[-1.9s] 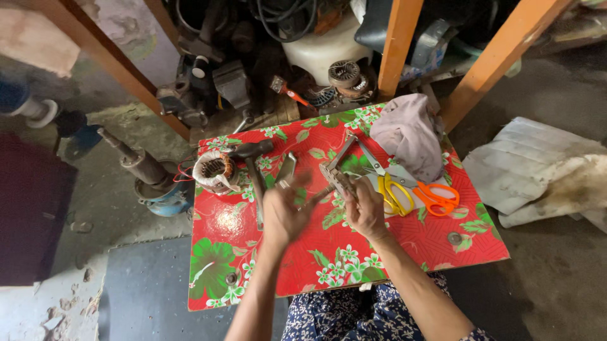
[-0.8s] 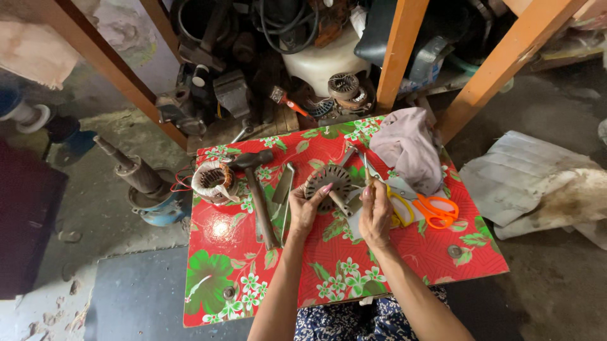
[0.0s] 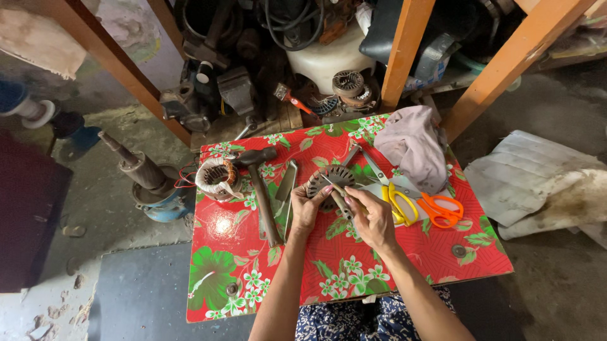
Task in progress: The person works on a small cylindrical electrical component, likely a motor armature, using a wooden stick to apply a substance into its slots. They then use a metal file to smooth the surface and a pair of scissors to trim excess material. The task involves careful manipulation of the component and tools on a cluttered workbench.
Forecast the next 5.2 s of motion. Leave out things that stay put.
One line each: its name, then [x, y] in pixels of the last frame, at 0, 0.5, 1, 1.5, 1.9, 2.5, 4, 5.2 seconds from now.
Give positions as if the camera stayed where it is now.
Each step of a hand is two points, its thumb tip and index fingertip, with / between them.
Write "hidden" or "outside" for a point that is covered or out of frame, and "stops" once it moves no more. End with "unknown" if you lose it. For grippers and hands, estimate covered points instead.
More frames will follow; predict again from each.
round slotted motor armature with shaft: [332, 188] [332, 187] [333, 187] [335, 189] [339, 192] [340, 188] [337, 189] [329, 172]
small screwdriver with clear yellowish handle: [339, 189] [339, 190] [337, 190] [342, 193] [350, 203] [347, 202] [342, 202] [338, 182]
left hand: [329, 188]/[328, 186] [330, 189]/[329, 184] [331, 190]/[329, 184] [334, 192]/[334, 184] [342, 199]/[339, 188] [343, 193]/[339, 188] [339, 193]/[336, 182] [333, 177]/[329, 167]
right hand: [349, 197]/[347, 186] [348, 198]/[346, 188] [347, 200]/[344, 189] [354, 202]/[351, 191] [361, 216]/[352, 200] [352, 215]/[350, 204] [348, 212]/[347, 202] [342, 188]/[339, 182]

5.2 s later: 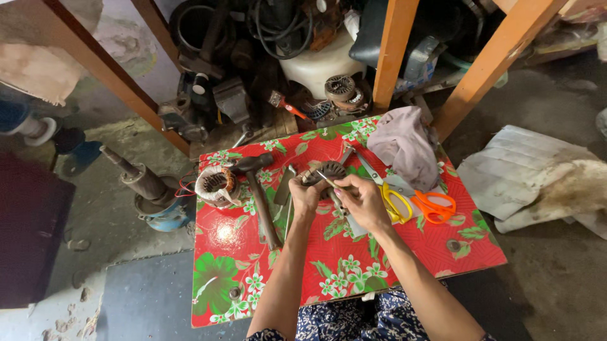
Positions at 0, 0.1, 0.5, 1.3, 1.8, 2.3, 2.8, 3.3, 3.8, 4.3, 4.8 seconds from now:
small screwdriver with clear yellowish handle: [333, 185] [334, 184] [330, 185] [333, 190] [332, 189] [335, 188] [333, 187] [331, 185] [338, 186] [362, 176] [351, 152]
left hand: [329, 180]/[324, 170] [328, 180]/[324, 171] [327, 178]/[324, 172] [328, 181]/[325, 175] [328, 181]/[325, 174] [330, 182]/[327, 175] [331, 180]/[326, 172] [330, 178]/[327, 173] [330, 182]/[326, 173] [337, 189]/[335, 180] [338, 188]/[334, 181]
right hand: [337, 191]/[334, 184] [337, 191]/[333, 183] [334, 189]/[336, 182] [337, 198]/[339, 194] [336, 197]/[337, 190] [339, 195]/[336, 187] [336, 195]/[337, 188] [334, 194]/[334, 187] [343, 196]/[346, 189] [361, 180]/[366, 172] [349, 147]/[357, 129]

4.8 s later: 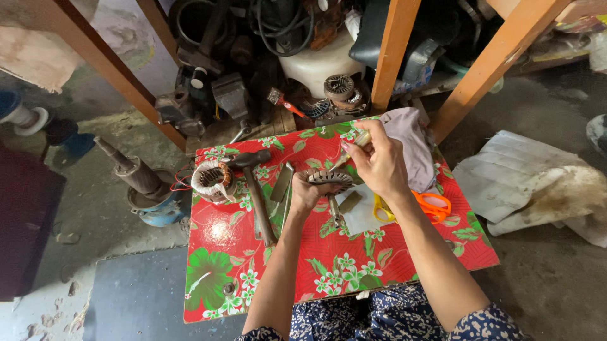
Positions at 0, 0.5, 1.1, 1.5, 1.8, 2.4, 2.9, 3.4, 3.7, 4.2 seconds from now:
round slotted motor armature with shaft: [329, 180] [330, 181] [330, 182] [332, 182] [332, 186] [333, 190] [331, 189] [333, 194] [330, 196] [329, 196]
small screwdriver with clear yellowish handle: [351, 150] [346, 150] [338, 146] [334, 144] [336, 145] [370, 166] [358, 184] [361, 180] [357, 178] [340, 168]
left hand: [336, 186]/[333, 179] [336, 188]/[333, 180] [337, 190]/[336, 179] [339, 192]/[339, 179] [335, 195]/[334, 184] [326, 200]/[314, 177] [333, 197]/[323, 190] [325, 194]/[319, 192] [325, 192]/[319, 189] [320, 198]/[316, 183]
right hand: [350, 145]/[357, 127] [345, 141]/[352, 120] [331, 135]/[340, 124] [327, 134]/[335, 123] [328, 134]/[339, 125] [368, 150]/[382, 152] [362, 174]/[375, 175] [363, 174]/[376, 169] [357, 177]/[371, 159] [337, 167]/[343, 143]

